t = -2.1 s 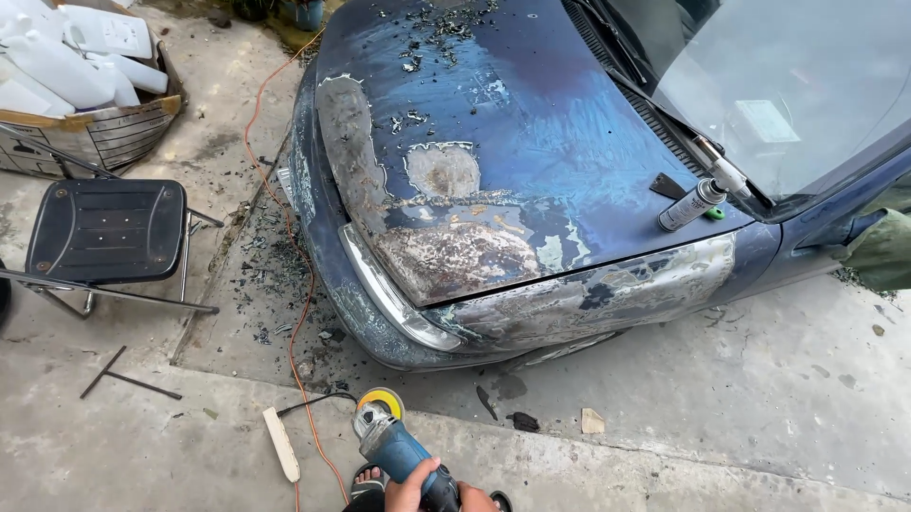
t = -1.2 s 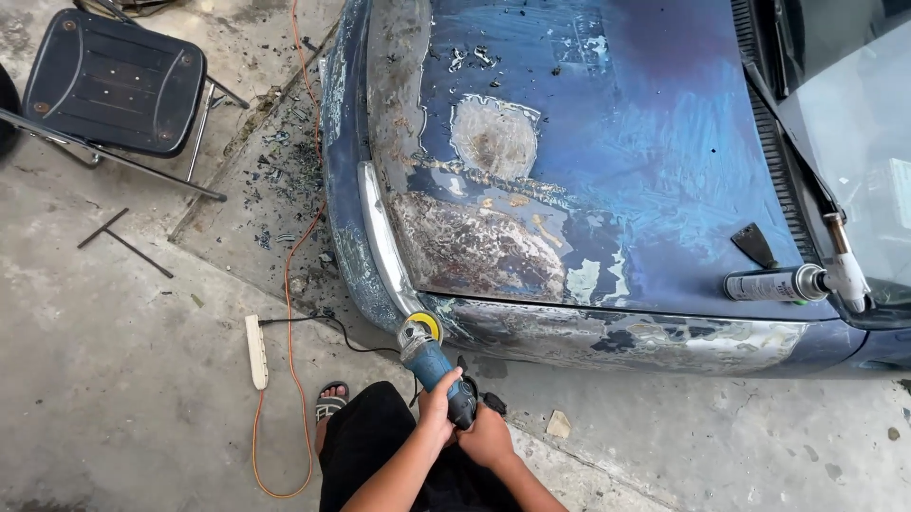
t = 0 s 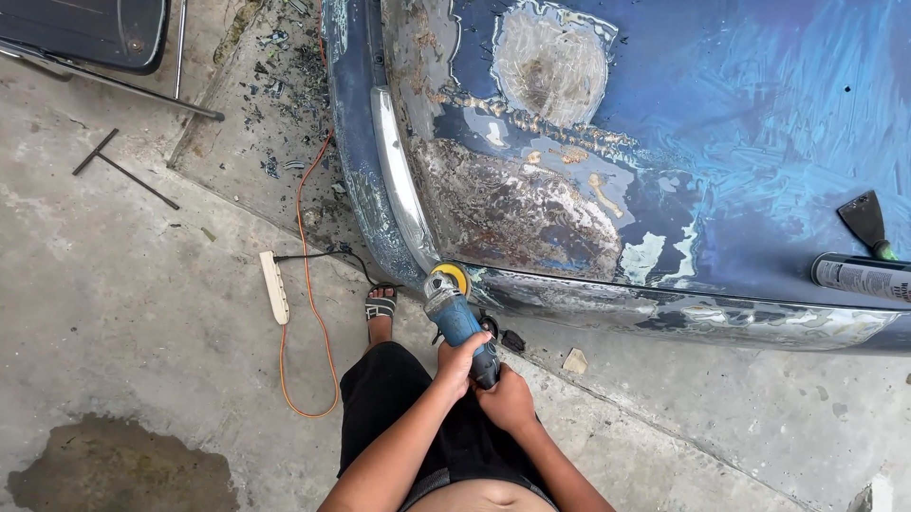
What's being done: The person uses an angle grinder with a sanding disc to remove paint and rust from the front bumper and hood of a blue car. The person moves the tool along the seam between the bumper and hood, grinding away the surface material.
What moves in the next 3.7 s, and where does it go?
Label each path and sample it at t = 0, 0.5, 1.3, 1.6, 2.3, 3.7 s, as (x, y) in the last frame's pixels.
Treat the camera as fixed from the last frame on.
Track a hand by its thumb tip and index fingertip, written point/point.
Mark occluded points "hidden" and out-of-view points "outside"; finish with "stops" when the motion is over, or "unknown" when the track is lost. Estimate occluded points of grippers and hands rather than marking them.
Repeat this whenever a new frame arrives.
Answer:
blue angle grinder with yellow sanding disc: (457, 320) (463, 324) (485, 333) (496, 336) (482, 332) (468, 350)
left hand: (489, 335)/(479, 334) (497, 340)/(488, 332) (521, 352)/(505, 353) (535, 357)/(518, 359) (518, 351)/(503, 349) (494, 381)/(479, 366)
right hand: (474, 383)/(491, 380) (484, 389)/(497, 384) (506, 402)/(515, 395) (516, 407)/(525, 401) (501, 401)/(510, 395) (455, 420)/(461, 412)

